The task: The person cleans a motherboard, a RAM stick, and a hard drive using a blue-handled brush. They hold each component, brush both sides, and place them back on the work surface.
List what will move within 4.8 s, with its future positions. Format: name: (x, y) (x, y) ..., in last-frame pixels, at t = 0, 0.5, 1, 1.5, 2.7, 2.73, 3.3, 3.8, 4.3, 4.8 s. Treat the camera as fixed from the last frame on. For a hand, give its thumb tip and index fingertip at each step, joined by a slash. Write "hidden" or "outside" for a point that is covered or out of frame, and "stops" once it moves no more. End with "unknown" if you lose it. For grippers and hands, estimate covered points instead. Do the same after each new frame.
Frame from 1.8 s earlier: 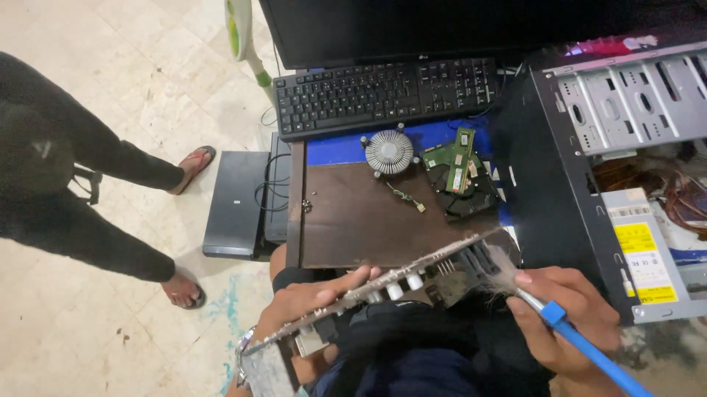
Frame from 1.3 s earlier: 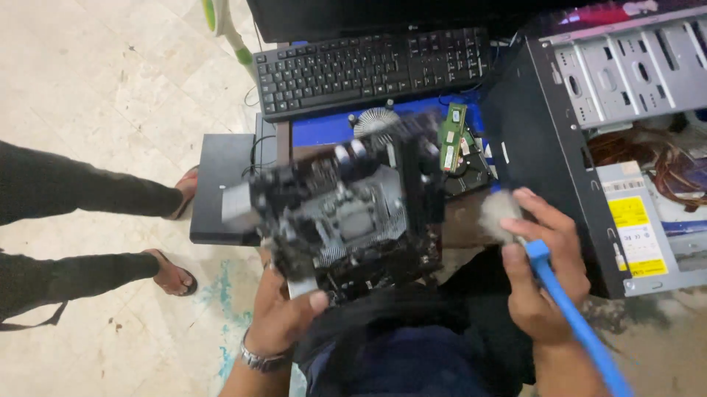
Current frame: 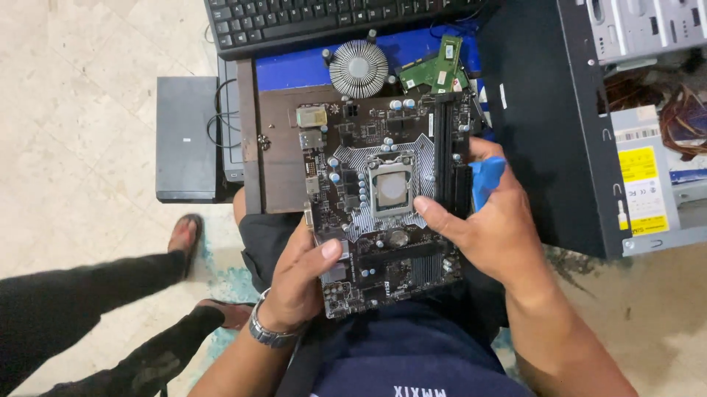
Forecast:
black motherboard: (387, 204) (377, 205) (391, 221) (397, 224) (376, 206) (374, 206) (350, 211) (351, 214) (351, 214) (298, 205)
blue-handled brush: (484, 179) (502, 209) (458, 137) (476, 126) (502, 163) (496, 163) (448, 174) (449, 175) (581, 99) outside
left hand: (337, 242)/(350, 192) (314, 222)/(342, 187) (324, 233)/(357, 206) (327, 231)/(361, 195) (325, 213)/(346, 173) (324, 214)/(347, 171) (319, 221)/(339, 164) (318, 225)/(339, 165) (300, 222)/(321, 159) (201, 239)/(291, 179)
right hand: (421, 204)/(459, 149) (445, 203)/(445, 189) (438, 132)/(435, 124) (449, 123)/(431, 113) (461, 190)/(454, 145) (439, 192)/(433, 146) (416, 170)/(403, 152) (411, 175)/(387, 154) (515, 97)/(505, 65) outside

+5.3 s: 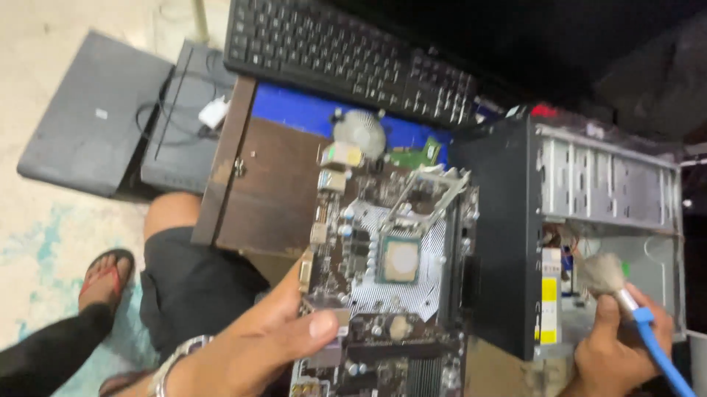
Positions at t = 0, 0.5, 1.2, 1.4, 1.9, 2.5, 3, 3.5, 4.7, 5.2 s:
black motherboard: (389, 281) (414, 293) (395, 277) (388, 264) (374, 244) (404, 279) (379, 285) (403, 289) (426, 269) (407, 265)
blue-handled brush: (638, 314) (662, 316) (606, 297) (541, 228) (645, 236) (697, 173) (699, 201) (562, 238) (548, 319) (537, 292)
left hand: (327, 301)/(354, 228) (341, 335)/(373, 234) (347, 270)/(352, 209) (339, 263)/(351, 223) (316, 236)/(292, 225) (315, 309)/(311, 250) (295, 298)/(291, 251) (342, 291)/(360, 238) (352, 268)/(371, 291) (336, 268)/(350, 282)
right hand: (609, 294)/(633, 293) (634, 301)/(669, 294) (503, 268)/(499, 235) (500, 229)/(513, 245) (593, 204)/(569, 179) outside/(699, 136) (677, 189)/(638, 156) (519, 211)/(530, 145) (485, 256)/(487, 243) (486, 241)/(485, 237)

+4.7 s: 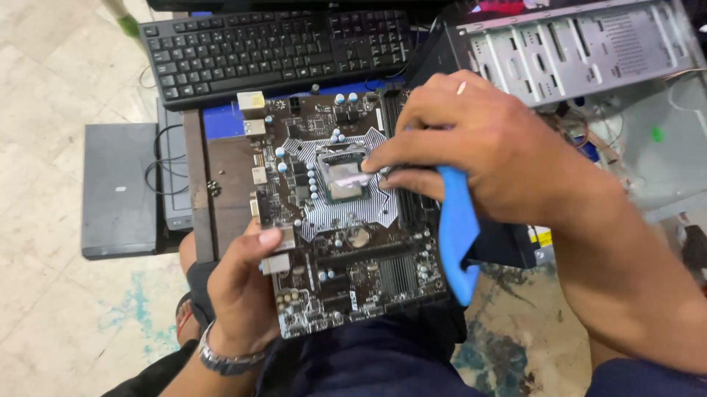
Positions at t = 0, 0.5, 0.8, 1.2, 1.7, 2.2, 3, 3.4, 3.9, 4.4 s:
black motherboard: (348, 212) (343, 215) (344, 216) (332, 201) (303, 196) (313, 199) (241, 193) (327, 227) (342, 179) (343, 188)
blue-handled brush: (456, 215) (452, 194) (435, 139) (424, 175) (414, 173) (390, 180) (447, 275) (433, 265) (460, 196) (447, 184)
left hand: (276, 233)/(299, 247) (275, 239)/(291, 246) (283, 246)/(300, 199) (271, 232)/(280, 223) (259, 248)/(265, 189) (273, 253)/(272, 190) (209, 268)/(181, 206) (233, 229)/(246, 232) (250, 226)/(234, 192) (270, 219)/(265, 202)
right hand: (379, 179)/(373, 167) (388, 166)/(384, 162) (378, 141)/(376, 119) (371, 182)/(365, 160) (352, 191)/(369, 135) (346, 196)/(381, 163) (435, 275)/(405, 245) (404, 246)/(397, 222) (406, 196)/(402, 144) (403, 180)/(424, 187)

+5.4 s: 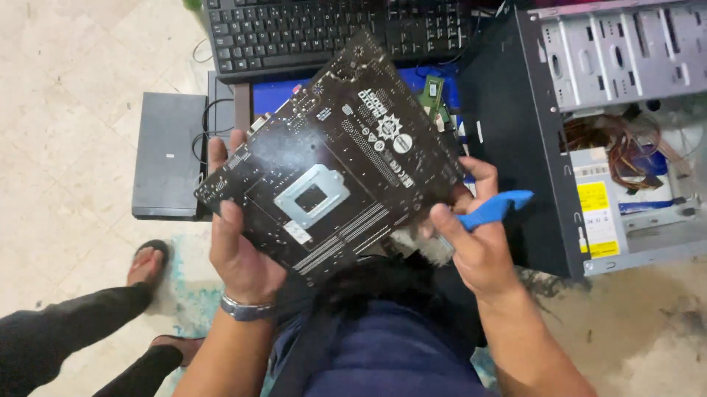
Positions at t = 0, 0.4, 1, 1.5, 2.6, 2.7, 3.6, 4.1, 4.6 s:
black motherboard: (337, 163) (307, 202) (314, 159) (360, 193) (381, 197) (371, 198) (339, 175) (304, 215) (314, 192)
blue-handled brush: (475, 217) (469, 215) (425, 239) (470, 253) (479, 266) (483, 268) (455, 306) (392, 319) (432, 319)
left hand: (228, 205)/(216, 145) (33, 171)/(211, 87) (267, 204)/(257, 172) (279, 220)/(276, 167) (329, 236)/(293, 176) (324, 231)/(292, 180) (260, 237)/(270, 162) (208, 252)/(299, 173) (297, 253)/(285, 210)
right hand: (438, 208)/(458, 167) (436, 220)/(425, 185) (422, 205)/(418, 189) (437, 243)/(451, 195) (448, 256)/(463, 216) (446, 261)/(458, 211) (416, 267)/(438, 236) (379, 279)/(369, 275) (401, 289)/(398, 282)

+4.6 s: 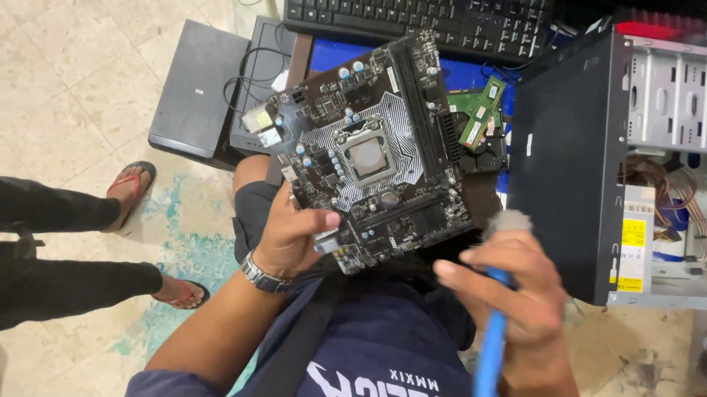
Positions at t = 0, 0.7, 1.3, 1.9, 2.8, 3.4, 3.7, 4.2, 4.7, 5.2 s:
black motherboard: (370, 160) (250, 114) (200, 102) (310, 169) (334, 183) (382, 167) (381, 167) (383, 174) (388, 160) (388, 160)
blue-handled brush: (497, 303) (454, 196) (400, 165) (484, 25) (487, 36) (487, 36) (487, 36) (427, 37) (432, 34) (498, 6)
round finned CPU cooler: (412, 78) (412, 78) (412, 78) (412, 78) (407, 83) (406, 40) (401, 49) (394, 60) stops
left hand: (339, 216)/(336, 170) (223, 163)/(220, 99) (152, 154)/(148, 130) (272, 180)/(286, 157) (305, 175)/(320, 155) (354, 158)/(344, 132) (359, 171)/(335, 122) (370, 186)/(351, 112) (372, 167)/(357, 98) (222, 315)/(216, 315)
right hand: (441, 273)/(444, 265) (440, 209)/(463, 171) (398, 191)/(400, 156) (472, 61)/(482, 27) (395, 118)/(406, 47) (383, 72)/outside (378, 83)/(405, 7) (415, 50)/(420, 23) (440, 55)/(445, 18) (487, 21)/outside

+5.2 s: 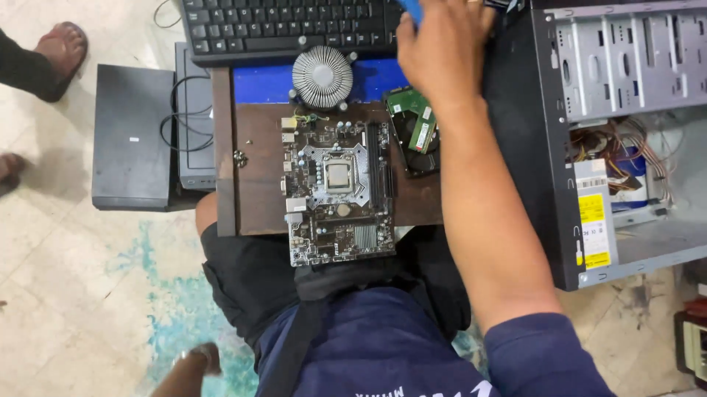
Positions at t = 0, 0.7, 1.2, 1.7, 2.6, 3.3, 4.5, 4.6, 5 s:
blue-handled brush: (413, 9) (462, 109) (423, 254) (523, 282) (458, 306) (491, 300) (474, 277) (518, 236) (540, 235)
green RAM stick: (423, 129) (428, 93) (360, 241) (360, 214) (349, 199) (384, 228) (345, 203) stops
left hand: (226, 352)/(220, 352) (165, 186)/(158, 180) (352, 242)/(315, 222) (340, 235)/(332, 233) (327, 233)/(317, 233) (356, 286)/(352, 279) (335, 242)/(332, 217) (327, 238)/(325, 215) (333, 236)/(327, 212)
right hand: (411, 15)/outside (431, 126)/(445, 117) (385, 257)/(392, 242) (555, 274)/(521, 241) (415, 256)/(422, 233) (420, 246)/(408, 224) (411, 240)/(406, 233) (449, 203)/(457, 179) (472, 199)/(486, 166)

